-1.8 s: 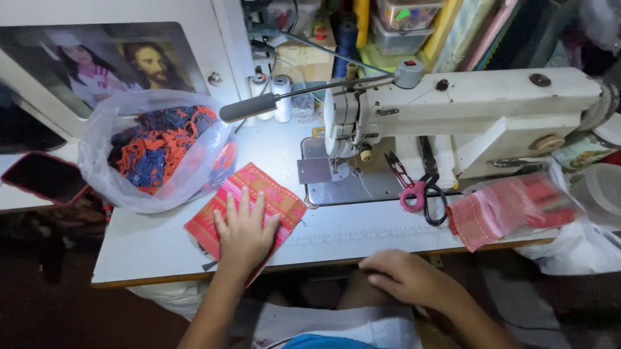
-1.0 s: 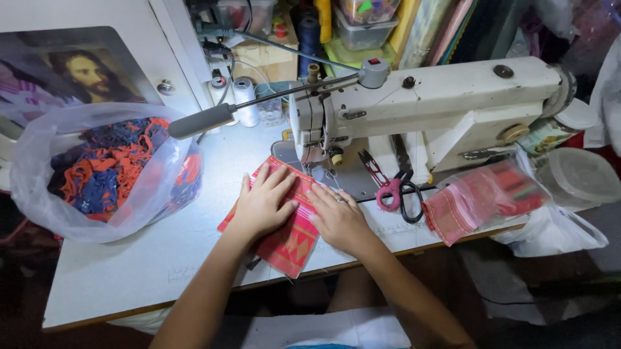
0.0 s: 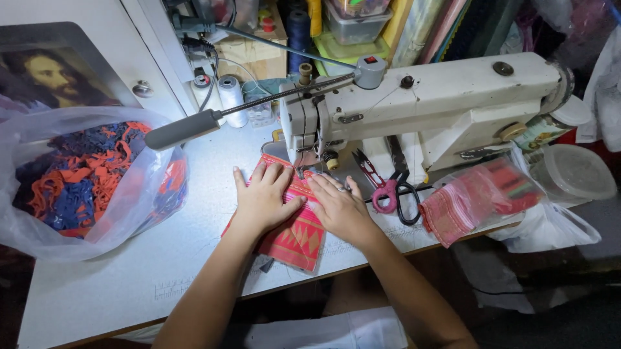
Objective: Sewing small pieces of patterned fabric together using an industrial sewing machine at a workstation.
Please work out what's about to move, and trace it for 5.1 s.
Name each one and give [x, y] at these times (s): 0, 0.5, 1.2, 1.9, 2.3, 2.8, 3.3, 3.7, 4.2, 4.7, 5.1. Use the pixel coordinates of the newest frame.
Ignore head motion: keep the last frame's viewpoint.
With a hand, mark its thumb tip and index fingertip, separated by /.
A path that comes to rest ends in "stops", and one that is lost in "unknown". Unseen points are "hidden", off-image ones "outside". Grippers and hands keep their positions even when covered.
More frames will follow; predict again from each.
left hand: [300, 198]/[291, 169] [311, 210]/[292, 175] [313, 210]/[294, 173] [312, 208]/[292, 169] [312, 208]/[293, 170] [313, 215]/[308, 199] [319, 220]/[311, 215] [316, 215]/[310, 214] [311, 213]/[307, 212] stops
right hand: [313, 205]/[309, 183] [318, 205]/[312, 179] [575, 44]/[561, 65] [588, 86]/[577, 79] [561, 101]/[550, 104] [350, 217]/[344, 205] [342, 201]/[339, 201] [330, 212]/[334, 211] [337, 207]/[333, 204] [332, 220]/[327, 218] [334, 226]/[323, 217]

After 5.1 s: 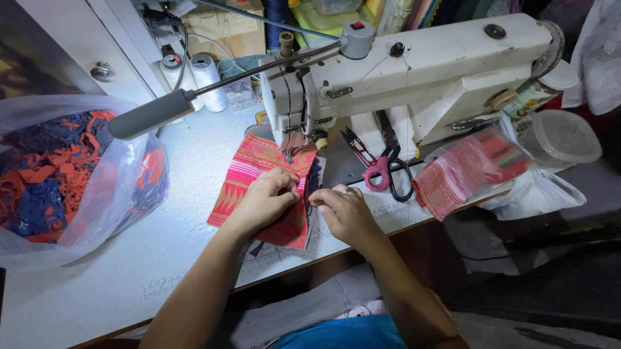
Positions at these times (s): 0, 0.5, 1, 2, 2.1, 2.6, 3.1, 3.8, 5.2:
pink and red patterned fabric piece: [265, 191] [268, 193] [267, 195] [269, 192] [268, 192] [268, 194] [269, 194] [263, 179] [256, 166]
left hand: [296, 198]/[293, 196] [301, 207]/[302, 192] [304, 216]/[306, 186] [305, 210]/[310, 186] [303, 213]/[302, 176] [298, 214]/[285, 173] [299, 215]/[285, 173] [293, 198]/[279, 159] [291, 196]/[275, 154]
right hand: [322, 207]/[310, 199] [328, 225]/[318, 232] [335, 196]/[326, 192] [312, 205]/[305, 182] [303, 215]/[297, 184] [301, 222]/[298, 193] [301, 223]/[298, 193] [296, 207]/[293, 179] [300, 189]/[296, 177]

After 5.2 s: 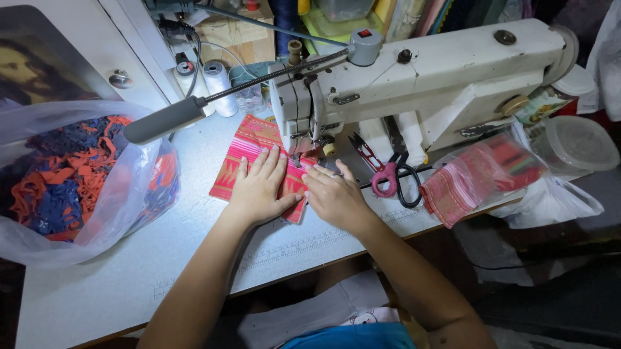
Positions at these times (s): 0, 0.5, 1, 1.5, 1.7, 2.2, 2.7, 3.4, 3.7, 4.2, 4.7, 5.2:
pink and red patterned fabric piece: [265, 169] [263, 164] [260, 163] [259, 161] [259, 160] [258, 157] [258, 155] [258, 153] [256, 152] [258, 159] [266, 187] [269, 195]
left hand: [299, 199]/[284, 158] [295, 202]/[285, 163] [293, 200]/[284, 162] [290, 196]/[282, 158] [289, 195]/[282, 158] [288, 194]/[281, 155] [286, 192]/[281, 152] [285, 189]/[280, 153] [271, 172]/[277, 153] [274, 177]/[276, 159] [279, 201]/[277, 177] [298, 200]/[289, 171]
right hand: [308, 193]/[304, 181] [309, 190]/[305, 181] [309, 190]/[304, 179] [310, 188]/[302, 176] [310, 188]/[301, 177] [308, 187]/[300, 175] [307, 185]/[300, 175] [307, 183]/[298, 172] [307, 180]/[298, 170] [309, 176]/[303, 170] [320, 182]/[311, 173] [312, 188]/[310, 179]

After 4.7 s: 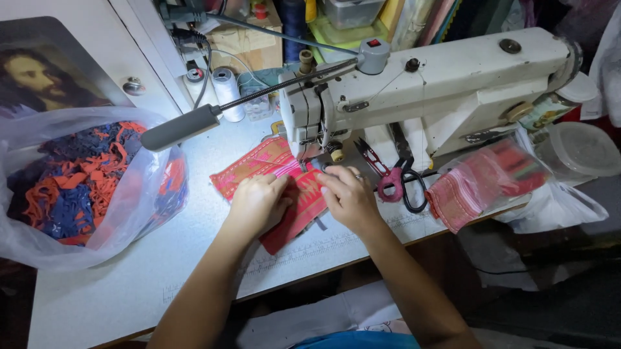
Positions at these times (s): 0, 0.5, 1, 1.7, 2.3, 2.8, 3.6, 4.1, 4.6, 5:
pink and red patterned fabric piece: [275, 192] [277, 199] [282, 202] [280, 197] [283, 197] [283, 197] stops
left hand: [286, 206]/[285, 182] [306, 205]/[297, 176] [310, 209]/[299, 177] [325, 222]/[309, 198] [323, 234]/[311, 218] [321, 223]/[306, 219] [297, 194]/[296, 195] [310, 210]/[310, 205] [313, 225]/[309, 222] [312, 221]/[307, 222]
right hand: [328, 187]/[319, 178] [320, 193]/[317, 183] [331, 191]/[323, 179] [341, 215]/[341, 204] [339, 207]/[340, 206] [329, 208]/[330, 203] [336, 190]/[334, 184] [342, 179]/[341, 167] [349, 200]/[349, 198] [331, 222]/[337, 209]

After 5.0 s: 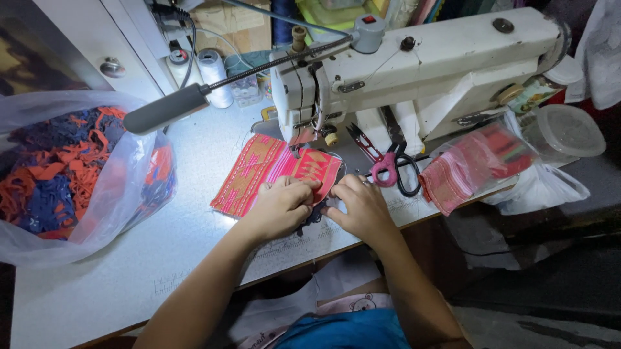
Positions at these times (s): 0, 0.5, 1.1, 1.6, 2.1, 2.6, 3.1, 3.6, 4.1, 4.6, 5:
left hand: [309, 210]/[304, 210] [310, 207]/[305, 208] [308, 200]/[305, 202] [309, 197]/[305, 201] [302, 224]/[302, 221] [310, 228]/[310, 208] [310, 231]/[319, 196] [312, 231]/[305, 183] [308, 230]/[304, 183] [308, 230]/[304, 183] [308, 224]/[303, 177]
right hand: [327, 210]/[333, 198] [323, 214]/[326, 210] [315, 223]/[318, 226] [312, 223]/[317, 227] [320, 222]/[319, 225] [326, 233]/[320, 236] [335, 195]/[334, 190] [320, 219]/[315, 208] [319, 222]/[308, 212] [317, 223]/[308, 212] [317, 217]/[310, 207]

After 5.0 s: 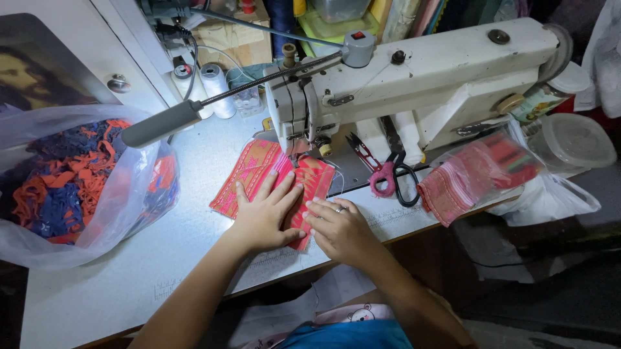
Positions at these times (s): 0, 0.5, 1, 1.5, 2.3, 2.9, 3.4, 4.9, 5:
pink and red patterned fabric piece: [275, 193] [269, 179] [268, 179] [268, 178] [266, 170] [264, 158] [262, 156] stops
left hand: [304, 236]/[300, 188] [296, 218]/[289, 174] [295, 219]/[294, 178] [292, 217]/[292, 177] [290, 209]/[289, 169] [287, 197]/[287, 161] [283, 201]/[281, 189] [286, 186]/[283, 183] [288, 190]/[282, 187]
right hand: [312, 229]/[306, 219] [313, 214]/[300, 204] [313, 215]/[298, 202] [312, 214]/[299, 203] [310, 210]/[298, 193] [309, 205]/[297, 187] [312, 196]/[307, 184] [302, 209]/[292, 200] [302, 209]/[291, 198]

